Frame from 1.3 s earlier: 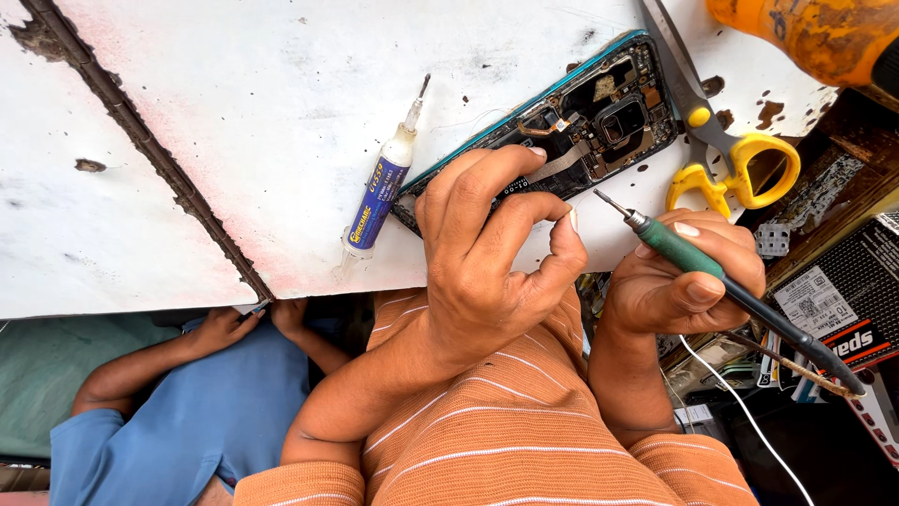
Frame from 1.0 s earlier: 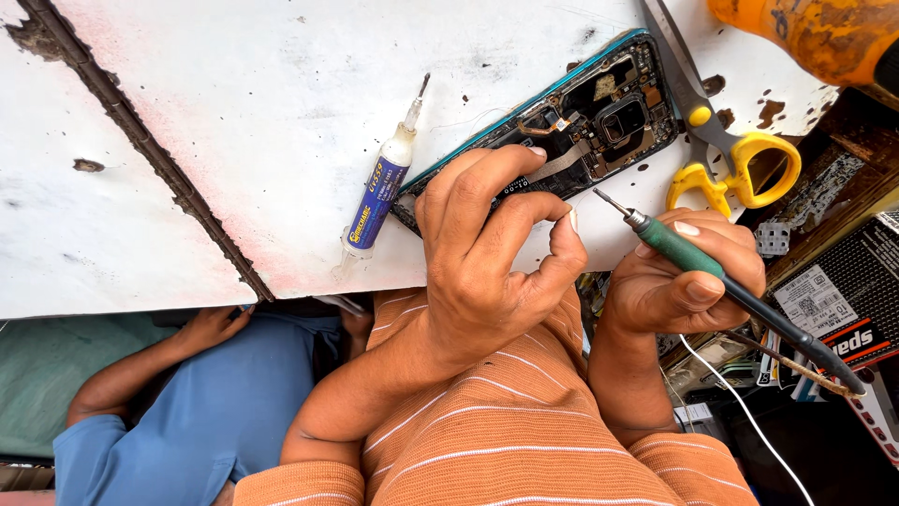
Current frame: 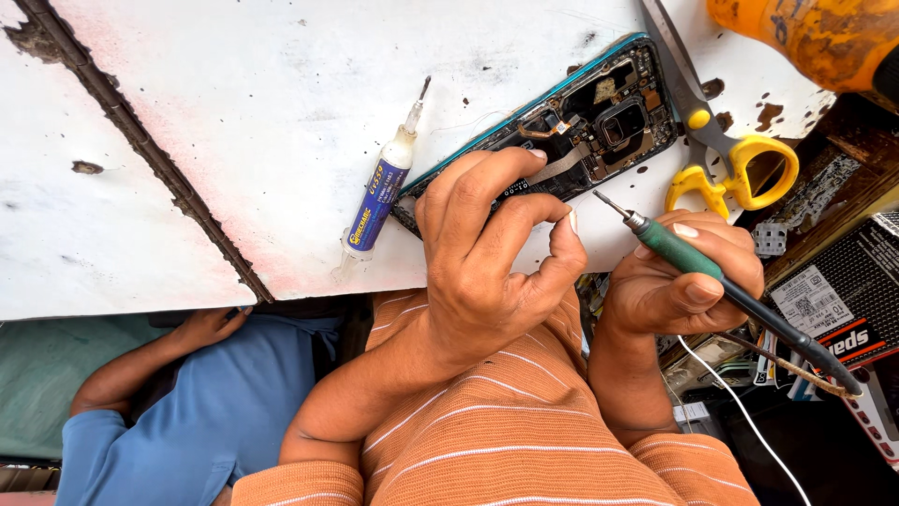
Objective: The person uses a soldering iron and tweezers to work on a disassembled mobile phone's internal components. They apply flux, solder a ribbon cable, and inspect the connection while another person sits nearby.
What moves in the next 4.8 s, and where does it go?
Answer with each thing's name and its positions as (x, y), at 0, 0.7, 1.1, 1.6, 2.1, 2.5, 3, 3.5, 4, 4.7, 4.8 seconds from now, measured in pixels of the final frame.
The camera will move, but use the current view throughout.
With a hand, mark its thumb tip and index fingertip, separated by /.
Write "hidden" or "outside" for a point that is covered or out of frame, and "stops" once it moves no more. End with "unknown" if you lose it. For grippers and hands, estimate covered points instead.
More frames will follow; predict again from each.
green and black soldering iron: (723, 282) (723, 283) (725, 284) (685, 303) (682, 305) (685, 304) (686, 304) (709, 293) (715, 290) (717, 296) (718, 297)
right hand: (709, 291)/(691, 240) (711, 291)/(692, 242) (715, 291)/(695, 242) (663, 291)/(687, 259) (654, 293)/(678, 262) (656, 296)/(678, 262) (659, 293)/(679, 262) (700, 299)/(691, 247) (712, 298)/(690, 241) (713, 295)/(717, 247) (711, 299)/(714, 247)

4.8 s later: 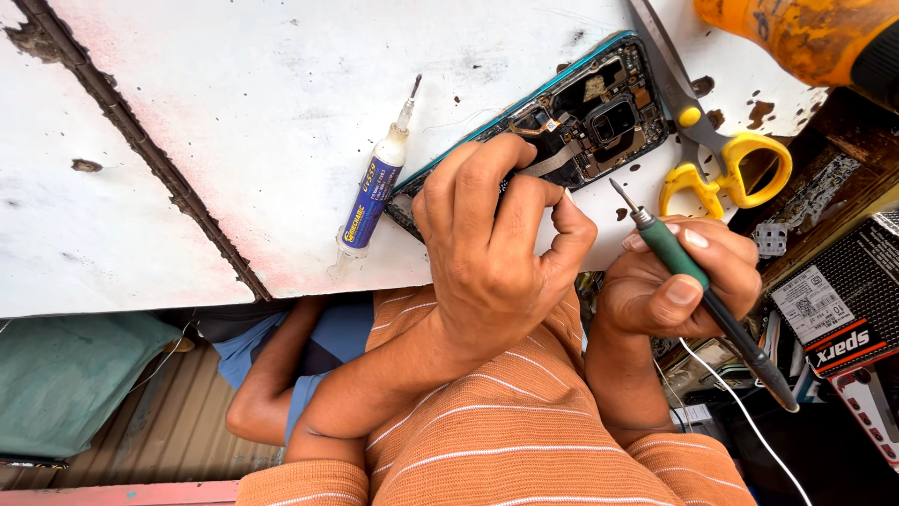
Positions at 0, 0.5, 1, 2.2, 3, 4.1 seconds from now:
green and black soldering iron: (704, 290) (663, 294) (661, 290) (656, 277) (656, 278) (675, 287)
right hand: (696, 290)/(700, 241) (641, 282)/(663, 247) (636, 277)/(657, 240) (629, 262)/(643, 227) (630, 264)/(644, 230) (656, 281)/(671, 242)

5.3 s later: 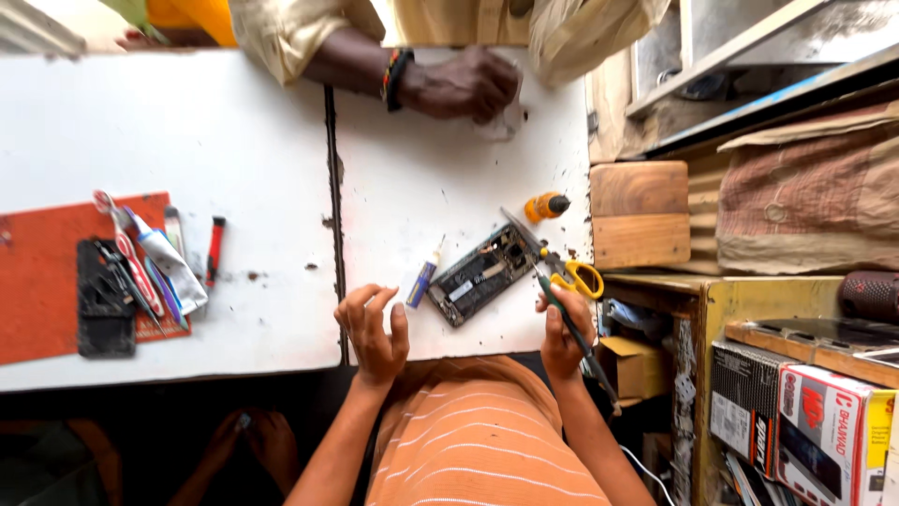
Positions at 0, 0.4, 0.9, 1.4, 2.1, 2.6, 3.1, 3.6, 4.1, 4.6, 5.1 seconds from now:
green and black soldering iron: (573, 329) (577, 341) (573, 336) (566, 342) (509, 300) (518, 305) (517, 307) (536, 309) (553, 293) (553, 294) (542, 306)
left hand: (398, 305)/(392, 290) (408, 297)/(401, 286) (451, 261)/(457, 246) (455, 264)/(454, 261) (469, 284)/(472, 282) (453, 313)/(444, 301) (459, 325)/(447, 302) (465, 311)/(454, 297) (468, 298)/(456, 290) (470, 307)/(451, 286) (460, 317)/(439, 298)
right hand: (551, 308)/(552, 289) (559, 323)/(560, 303) (556, 319)/(556, 299) (554, 321)/(558, 302) (470, 288)/(484, 277) (481, 290)/(498, 283) (480, 294)/(496, 287) (497, 281)/(512, 278) (523, 279)/(533, 270) (524, 279)/(535, 273) (507, 288)/(526, 281)

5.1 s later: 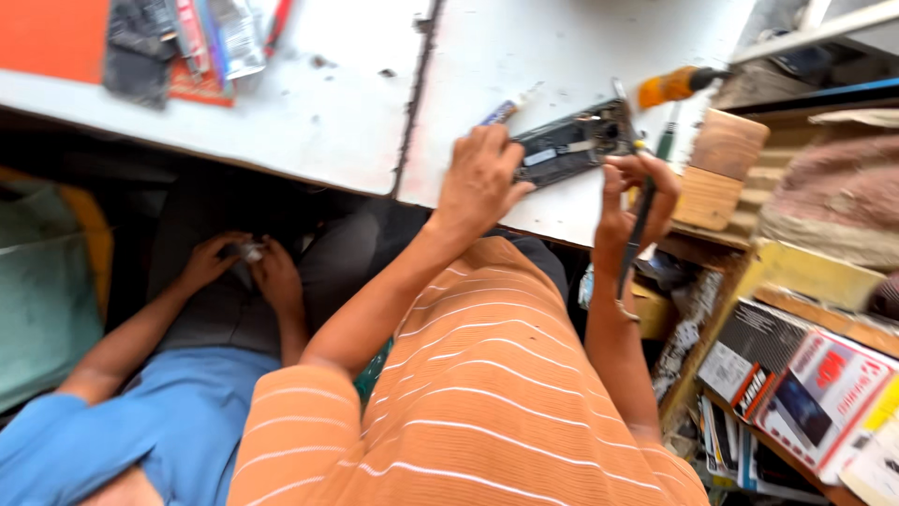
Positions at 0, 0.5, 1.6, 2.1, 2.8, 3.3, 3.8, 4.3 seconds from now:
green and black soldering iron: (648, 197) (639, 195) (639, 208) (629, 208) (625, 204) (654, 218) (661, 214) (717, 270)
left hand: (529, 192)/(515, 160) (571, 188)/(571, 157) (575, 178)/(571, 172) (574, 201)/(584, 163) (583, 181)/(582, 172) (587, 174)/(586, 167) (589, 158)/(586, 153) (580, 154)/(578, 151)
right hand: (608, 167)/(642, 160) (598, 168)/(631, 160) (590, 188)/(632, 180) (590, 182)/(624, 174) (589, 175)/(623, 167) (622, 184)/(659, 177) (633, 182)/(669, 172) (707, 241)/(726, 234)

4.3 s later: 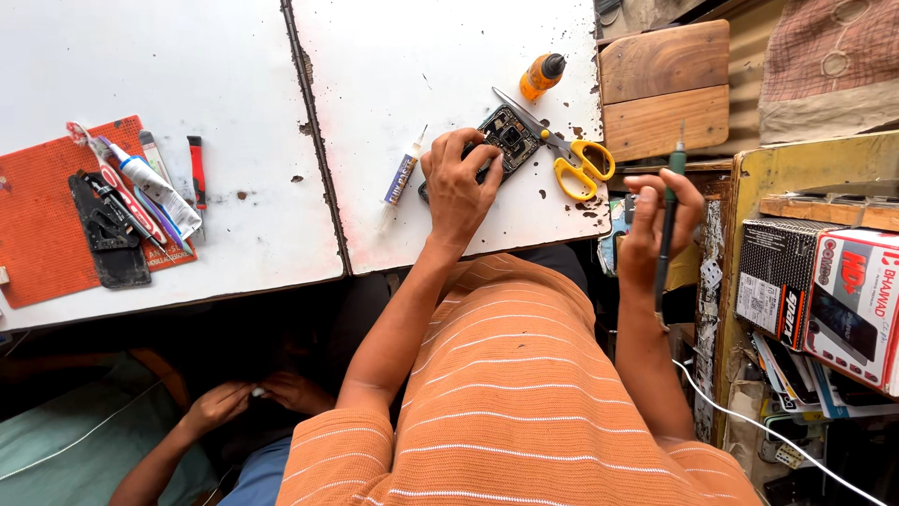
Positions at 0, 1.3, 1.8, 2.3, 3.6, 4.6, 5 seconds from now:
yellow-handled scissors: (558, 146) (558, 146) (558, 146) (558, 146) (600, 250) (557, 225) (554, 222)
left hand: (499, 160)/(496, 158) (527, 120)/(533, 111) (494, 146)/(495, 136) (499, 140)/(492, 135) (502, 149)/(495, 149) (509, 149)/(503, 151) (510, 151)/(503, 155)

